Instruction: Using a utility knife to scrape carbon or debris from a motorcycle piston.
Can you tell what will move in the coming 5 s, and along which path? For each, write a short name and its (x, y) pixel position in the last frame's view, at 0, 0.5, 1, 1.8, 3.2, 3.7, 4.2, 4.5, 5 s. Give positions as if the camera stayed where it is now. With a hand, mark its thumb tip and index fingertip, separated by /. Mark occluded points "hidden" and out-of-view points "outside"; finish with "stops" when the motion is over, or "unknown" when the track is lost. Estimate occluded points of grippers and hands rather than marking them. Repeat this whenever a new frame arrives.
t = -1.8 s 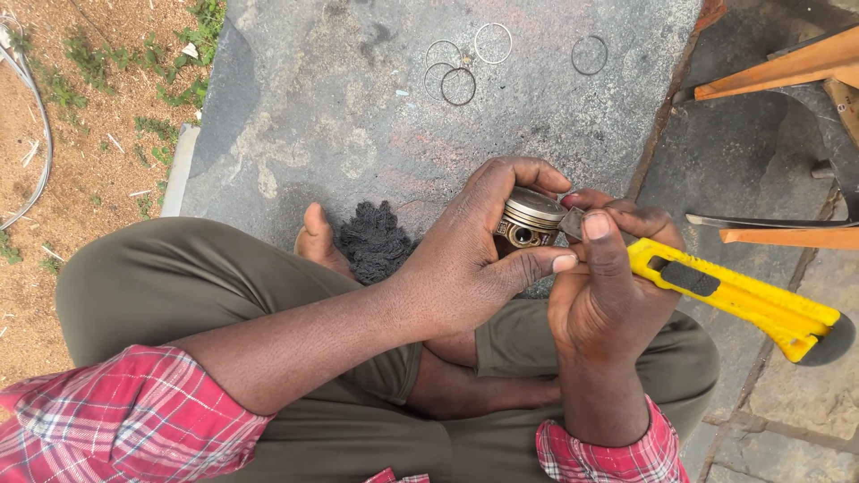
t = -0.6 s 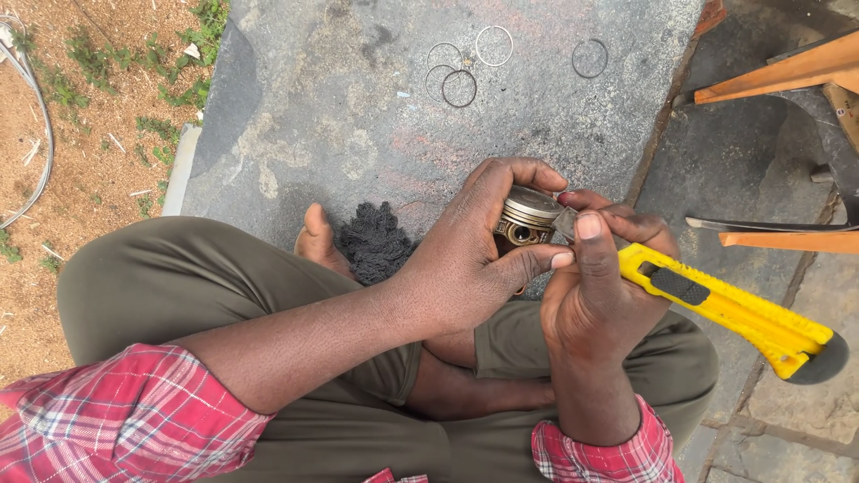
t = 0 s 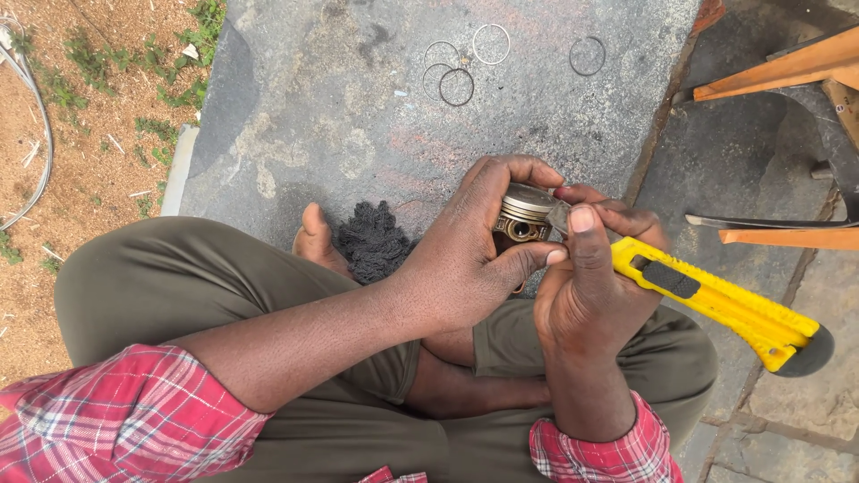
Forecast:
yellow utility knife: (705, 291) (702, 291) (688, 302) (687, 292) (704, 360) (687, 371) (661, 379) (658, 378) (701, 352)
left hand: (560, 259)/(550, 180) (558, 256)/(546, 183) (544, 242)/(533, 174) (542, 243)/(531, 176) (556, 281)/(563, 211) (548, 273)/(548, 211) (553, 280)/(546, 219) (548, 278)/(546, 219) (548, 277)/(541, 215)
right hand: (584, 217)/(607, 221) (578, 218)/(601, 219) (561, 215)/(586, 217) (568, 211)/(588, 215) (550, 289)/(595, 285) (546, 280)/(591, 284) (535, 287)/(586, 297) (528, 281)/(570, 284) (559, 276)/(593, 272)

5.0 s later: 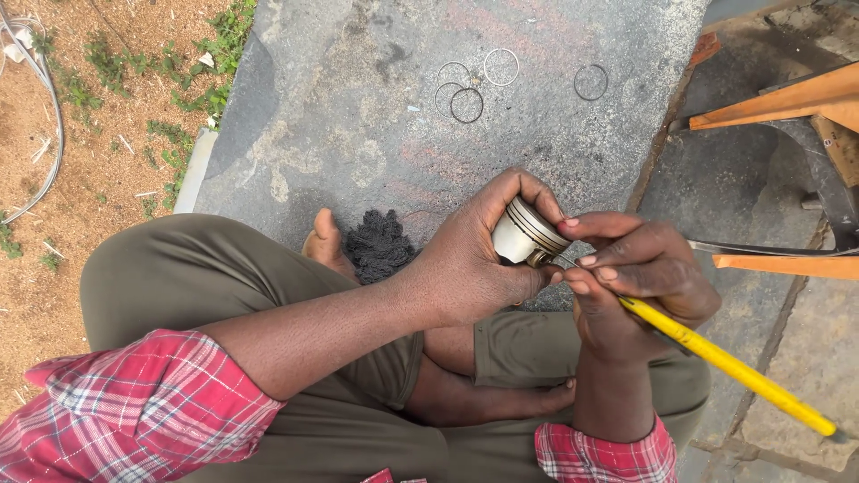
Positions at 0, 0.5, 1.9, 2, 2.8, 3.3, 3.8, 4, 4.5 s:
metal motorcycle piston: (530, 233) (532, 236) (534, 235) (535, 237) (535, 235) (538, 227) (548, 229) stops
yellow utility knife: (707, 356) (715, 357) (654, 373) (696, 366) (685, 352) (689, 361) (693, 354) (700, 352) (692, 352)
left hand: (559, 282)/(555, 222) (559, 281)/(556, 225) (558, 278)/(554, 218) (555, 276)/(556, 217) (562, 281)/(557, 218) (537, 269)/(564, 195) (548, 273)/(573, 191) (559, 274)/(576, 193) (560, 274)/(577, 188)

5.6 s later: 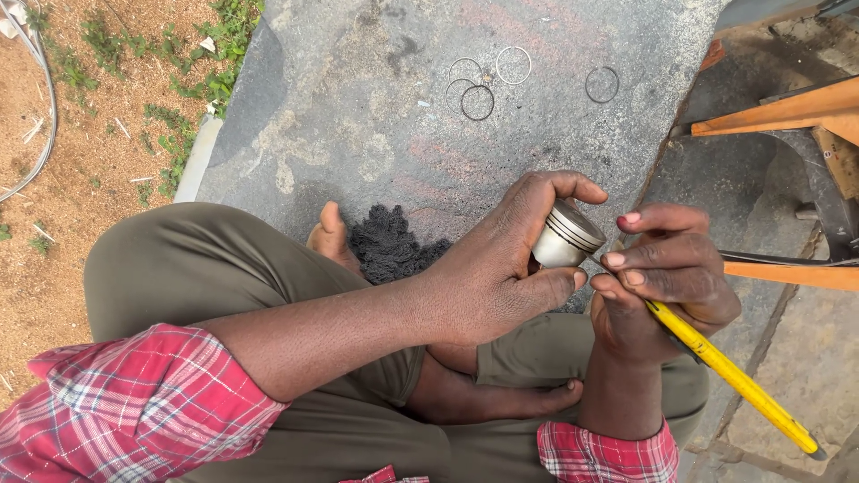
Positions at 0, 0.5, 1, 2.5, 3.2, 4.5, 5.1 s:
metal motorcycle piston: (568, 237) (562, 234) (566, 233) (561, 237) (562, 238) (559, 225) (569, 203)
left hand: (573, 280)/(593, 191) (569, 275)/(587, 190) (575, 275)/(591, 195) (578, 274)/(579, 213) (578, 282)/(591, 209) (549, 227)/(581, 172) (544, 204)/(582, 167)
right hand: (592, 287)/(629, 284) (579, 279)/(618, 280) (586, 280)/(619, 280) (574, 277)/(615, 273) (576, 283)/(617, 279) (588, 287)/(628, 283) (588, 257)/(624, 259)

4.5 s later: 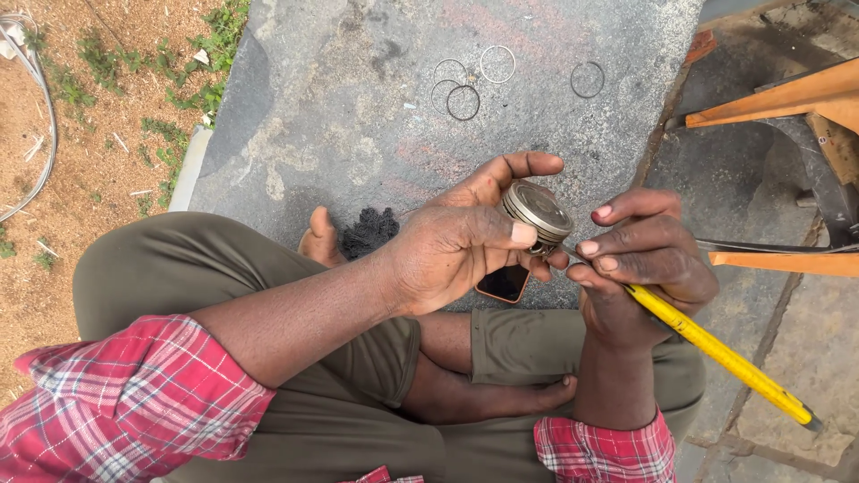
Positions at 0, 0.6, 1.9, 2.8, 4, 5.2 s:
metal motorcycle piston: (537, 219) (546, 197) (528, 213) (535, 220) (551, 211) (512, 205)
yellow utility knife: (702, 339) (691, 339) (701, 332) (685, 334) (706, 337) (723, 321)
left hand: (524, 221)/(557, 166) (520, 199)/(558, 161) (497, 205)/(563, 186) (505, 205)/(569, 202) (525, 190)/(563, 178) (496, 152)/(541, 205)
right hand: (565, 278)/(605, 273) (564, 249)/(600, 250) (565, 259)/(600, 257) (572, 260)/(603, 259) (590, 259)/(622, 256) (586, 248)/(626, 243)

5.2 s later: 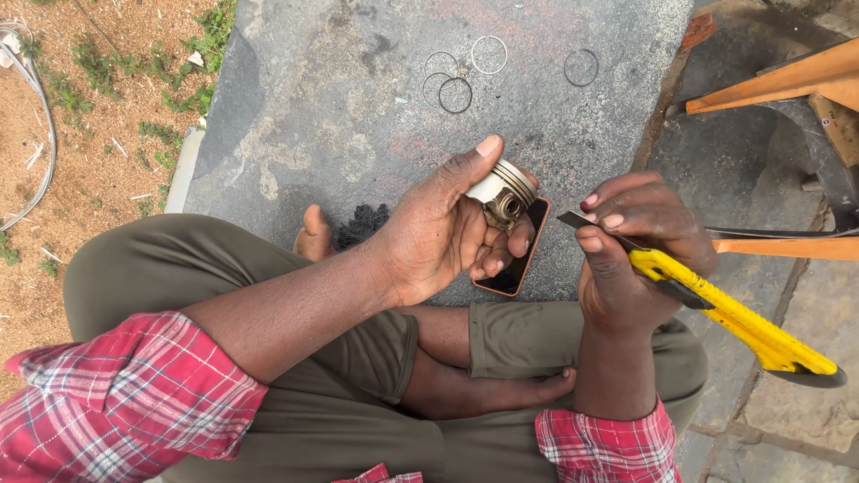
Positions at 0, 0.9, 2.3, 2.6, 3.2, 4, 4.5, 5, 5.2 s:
metal motorcycle piston: (502, 193) (488, 190) (494, 154) (507, 150) (530, 166) (537, 203) (533, 198) (520, 196) (526, 201)
yellow utility knife: (715, 303) (679, 268) (677, 352) (699, 337) (761, 324) (642, 284) (678, 251) (634, 182) (643, 168)
left hand: (483, 140)/(531, 193) (482, 139)/(495, 177) (481, 123)/(490, 110) (509, 155)/(505, 94) (525, 189)/(524, 101) (556, 248)/(570, 154) (550, 242)/(566, 149) (546, 222)/(526, 131) (545, 220)/(517, 136)
right hand: (576, 234)/(617, 228) (532, 207)/(558, 207) (508, 303)/(504, 298) (535, 303)/(516, 300) (629, 290)/(568, 289) (548, 224)/(555, 195) (560, 211)/(553, 187) (553, 191)/(545, 185) (574, 192)/(550, 201)

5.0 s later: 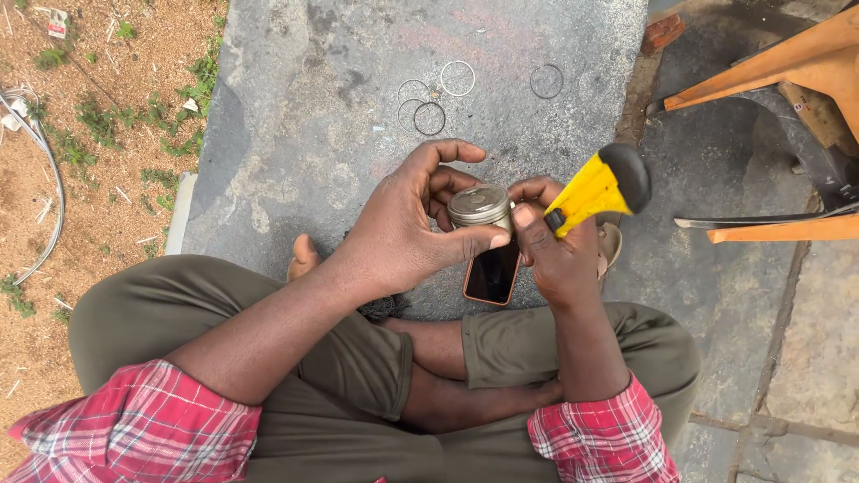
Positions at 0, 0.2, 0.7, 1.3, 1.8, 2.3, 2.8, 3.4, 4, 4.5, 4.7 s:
metal motorcycle piston: (481, 215) (487, 220) (486, 218) (485, 220) (392, 147) (437, 145) (473, 206) (490, 205) stops
yellow utility knife: (591, 192) (597, 178) (589, 182) (586, 172) (735, 159) (473, 190) (682, 230) (647, 333) (621, 342) (624, 349) (644, 343)
small metal piston pin: hidden hidden hidden hidden (627, 180) (414, 227) hidden hidden hidden hidden hidden
left hand: (500, 241)/(477, 153) (500, 239)/(472, 158) (489, 207)/(470, 175) (491, 204)/(482, 183) (397, 127)/(408, 122) (425, 132)/(433, 137) (465, 179)/(484, 186) (464, 168)/(510, 159) (469, 183)/(507, 160) (487, 219)/(508, 172) (489, 223)/(511, 175)
right hand: (513, 207)/(509, 200) (532, 207)/(514, 216) (523, 217)/(512, 215) (526, 205)/(513, 210) (656, 168)/(628, 194) (449, 202)/(460, 228) (557, 207)/(559, 202) (544, 238)/(569, 241) (525, 238)/(551, 244) (525, 241)/(553, 249) (526, 240)/(558, 250)

